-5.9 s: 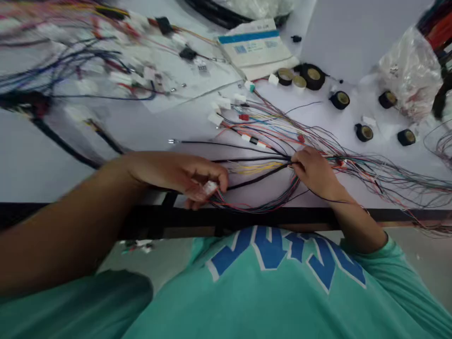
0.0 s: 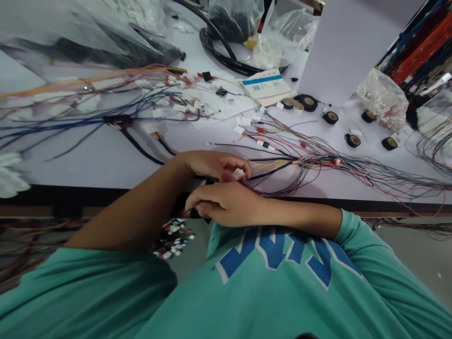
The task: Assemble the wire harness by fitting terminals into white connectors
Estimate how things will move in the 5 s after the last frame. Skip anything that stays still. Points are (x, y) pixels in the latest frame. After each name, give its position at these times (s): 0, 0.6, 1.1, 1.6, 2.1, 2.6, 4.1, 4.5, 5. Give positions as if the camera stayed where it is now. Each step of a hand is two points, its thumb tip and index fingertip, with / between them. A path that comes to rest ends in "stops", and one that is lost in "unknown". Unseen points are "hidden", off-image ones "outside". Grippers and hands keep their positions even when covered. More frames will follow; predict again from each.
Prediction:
white multi-pin connector: (239, 173) (237, 175) (227, 170) stops
left hand: (240, 185)/(246, 179) (244, 189)/(245, 182) (233, 177)/(238, 172) (286, 168)/(282, 166) (285, 168)/(286, 164) (283, 168)/(285, 167) (284, 158)/(288, 155) (287, 155)/(288, 157) (281, 153)/(279, 145)

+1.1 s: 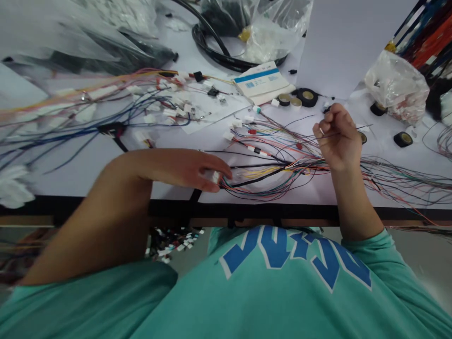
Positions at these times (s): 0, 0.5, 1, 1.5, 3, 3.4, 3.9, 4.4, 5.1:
left hand: (221, 185)/(229, 177) (281, 171)/(278, 169) (281, 171)/(282, 167) (278, 171)/(282, 169) (278, 161)/(284, 157) (281, 158)/(283, 159) (274, 156)/(271, 148) (260, 167)/(258, 169) (161, 122)/(165, 133)
right hand: (338, 108)/(320, 104) (316, 163)/(319, 163) (301, 182)/(302, 187) (270, 201)/(267, 202) (303, 148)/(304, 153) (284, 148)/(281, 154) (279, 154)/(283, 156) (282, 156)/(289, 161) (194, 167)/(186, 132)

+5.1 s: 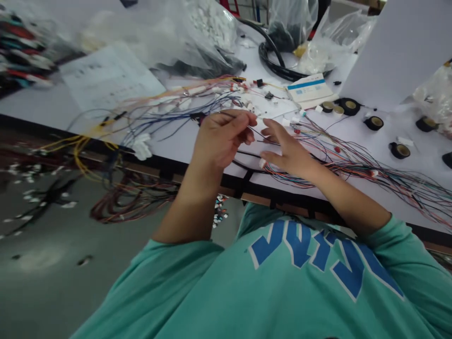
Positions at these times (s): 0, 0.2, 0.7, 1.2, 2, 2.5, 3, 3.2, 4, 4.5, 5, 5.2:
white multi-pin connector: (263, 163) (263, 163) (252, 158) (256, 157) (257, 158) (258, 159) (260, 161) (260, 160) (262, 165) (263, 164) (255, 157) (258, 159)
left hand: (254, 113)/(251, 122) (250, 136)/(252, 137) (263, 165)/(256, 160) (260, 162)/(261, 158) (263, 164)/(262, 161) (265, 165)/(263, 160) (265, 166)/(264, 163) (266, 165)/(265, 164) (270, 171)/(265, 167) (268, 169)/(266, 166) (260, 160)/(256, 158) (264, 164)/(263, 160)
right hand: (258, 151)/(256, 124) (255, 130)/(242, 128) (266, 139)/(267, 146) (280, 160)/(280, 165) (278, 163)/(278, 168) (273, 166)/(276, 172) (269, 165)/(273, 170) (272, 166)/(276, 170) (272, 171)/(277, 175) (272, 171)/(275, 175) (284, 167)/(285, 170) (282, 167)/(283, 170)

